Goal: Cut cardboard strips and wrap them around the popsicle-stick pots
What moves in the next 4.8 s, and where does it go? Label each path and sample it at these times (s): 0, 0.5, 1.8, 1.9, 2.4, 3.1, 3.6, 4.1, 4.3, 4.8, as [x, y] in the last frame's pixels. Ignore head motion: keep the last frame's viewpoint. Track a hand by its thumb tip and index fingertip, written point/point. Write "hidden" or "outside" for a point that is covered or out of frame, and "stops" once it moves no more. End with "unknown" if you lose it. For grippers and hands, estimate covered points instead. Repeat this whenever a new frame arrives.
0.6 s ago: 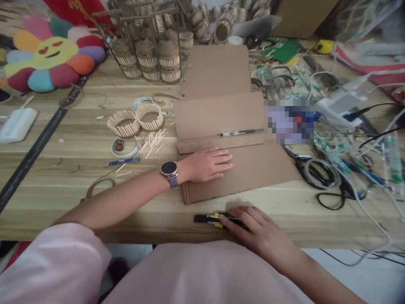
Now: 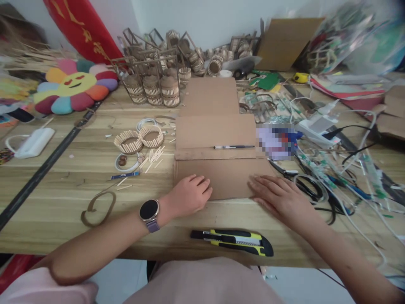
thin blue-printed cardboard strip: hidden [211, 193] [219, 150] [215, 154] [207, 159] [218, 138] [216, 147] stops
wide brown cardboard strip: [218, 154] [218, 154] [218, 154] [218, 154] [218, 154] [214, 150] [217, 169] [215, 185] [217, 185] [221, 189]
left hand: [205, 198]/[210, 189] [209, 215]/[210, 213] [194, 168]/[198, 160] [186, 175]/[187, 167] [176, 184]/[175, 177] [185, 152]/[186, 149] [186, 178]/[189, 168] [175, 195]/[177, 184] [178, 194]/[182, 184] [175, 199]/[180, 192]
right hand: [255, 195]/[248, 183] [259, 191]/[240, 184] [270, 188]/[265, 176] [266, 192]/[264, 179] [258, 188]/[254, 179] [238, 156]/[231, 151] [249, 171]/[241, 166] [256, 192]/[247, 182] [261, 191]/[252, 176] [276, 194]/[263, 185]

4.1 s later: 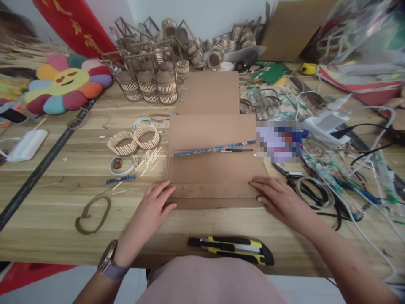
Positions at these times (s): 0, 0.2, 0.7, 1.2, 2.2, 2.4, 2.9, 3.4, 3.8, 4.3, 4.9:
wide brown cardboard strip: [214, 191] [216, 191] [221, 195] [222, 196] [223, 195] [223, 195] [224, 194] [224, 195] [222, 195] [223, 195] [222, 191]
left hand: [172, 200]/[174, 188] [176, 198]/[180, 187] [172, 204]/[177, 196] [174, 206]/[179, 198] [175, 202]/[181, 195] [175, 201]/[182, 195] [172, 200]/[182, 195] [177, 197]/[180, 199] [177, 197]/[182, 200] [176, 193]/[178, 204] [201, 188]/[230, 196]
right hand: [258, 196]/[248, 185] [262, 195]/[253, 179] [279, 199]/[265, 188] [281, 198]/[266, 188] stops

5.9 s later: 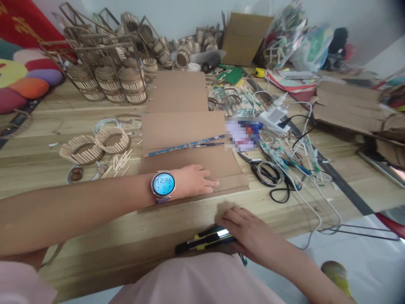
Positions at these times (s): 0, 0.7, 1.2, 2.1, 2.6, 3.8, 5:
yellow and black utility knife: [211, 239] [205, 159] stops
clear black pen: [208, 145] [208, 145] [210, 147] [271, 191] [241, 212] [253, 202] [231, 204]
right hand: [231, 237]/[217, 225] [217, 157]/[212, 150] [224, 152]/[222, 153] [265, 187]/[262, 189] [215, 204]/[216, 205] [228, 196]/[228, 197] [210, 199]/[210, 200]

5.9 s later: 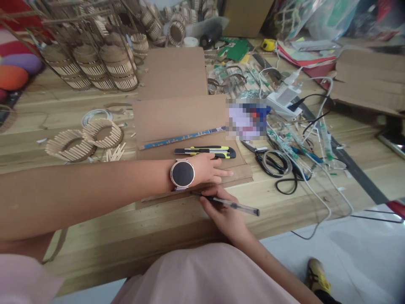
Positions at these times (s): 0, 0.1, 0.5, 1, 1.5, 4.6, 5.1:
clear black pen: [227, 203] [226, 203] [260, 192] [256, 195] [261, 194] [173, 213] [190, 209]
left hand: [201, 178]/[209, 187] [203, 178]/[210, 187] [194, 176]/[209, 188] [190, 173]/[208, 187] [152, 183]/[171, 192] unknown
right hand: [204, 197]/[203, 200] [202, 196]/[201, 200] [234, 186]/[234, 188] [251, 185]/[238, 178] [248, 183]/[239, 176] [154, 209]/[150, 211] [168, 204]/[167, 206]

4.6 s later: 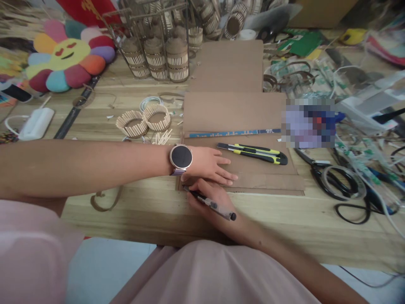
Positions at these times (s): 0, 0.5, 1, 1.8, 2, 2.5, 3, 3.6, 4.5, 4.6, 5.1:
clear black pen: [211, 203] [230, 205] [241, 201] [258, 196] [257, 196] [256, 196] [255, 197] [255, 197] [219, 187] [216, 188] [209, 192]
wide brown cardboard strip: [240, 182] [240, 182] [240, 182] [232, 180] stops
right hand: [193, 194]/[189, 195] [207, 193]/[205, 195] unknown

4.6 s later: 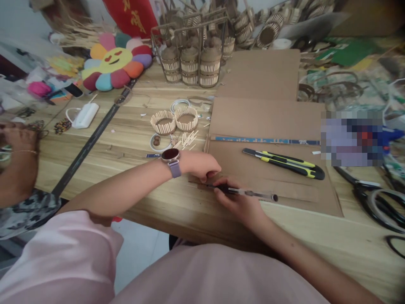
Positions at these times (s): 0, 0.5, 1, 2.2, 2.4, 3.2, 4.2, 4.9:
yellow and black utility knife: [285, 162] [285, 162] [285, 162] [285, 162] [285, 162] [285, 162] [285, 162] [273, 158]
clear black pen: [242, 193] [234, 195] [226, 196] [229, 196] [226, 199] [289, 204] hidden [286, 136]
wide brown cardboard strip: [259, 187] [259, 187] [259, 187] [259, 187] [259, 187] [257, 184] [273, 114] [273, 114]
left hand: [202, 180]/[207, 179] [202, 180]/[207, 180] [202, 179]/[206, 180] [203, 179]/[207, 181] [203, 179]/[207, 181] [208, 180]/[209, 180] [242, 220]/[244, 223] [232, 201]/[235, 203]
right hand: [217, 189]/[213, 188] [211, 191]/[206, 190] [209, 190]/[204, 190] [211, 190]/[206, 191] [209, 191]/[203, 191] [275, 192]/[271, 191] unknown

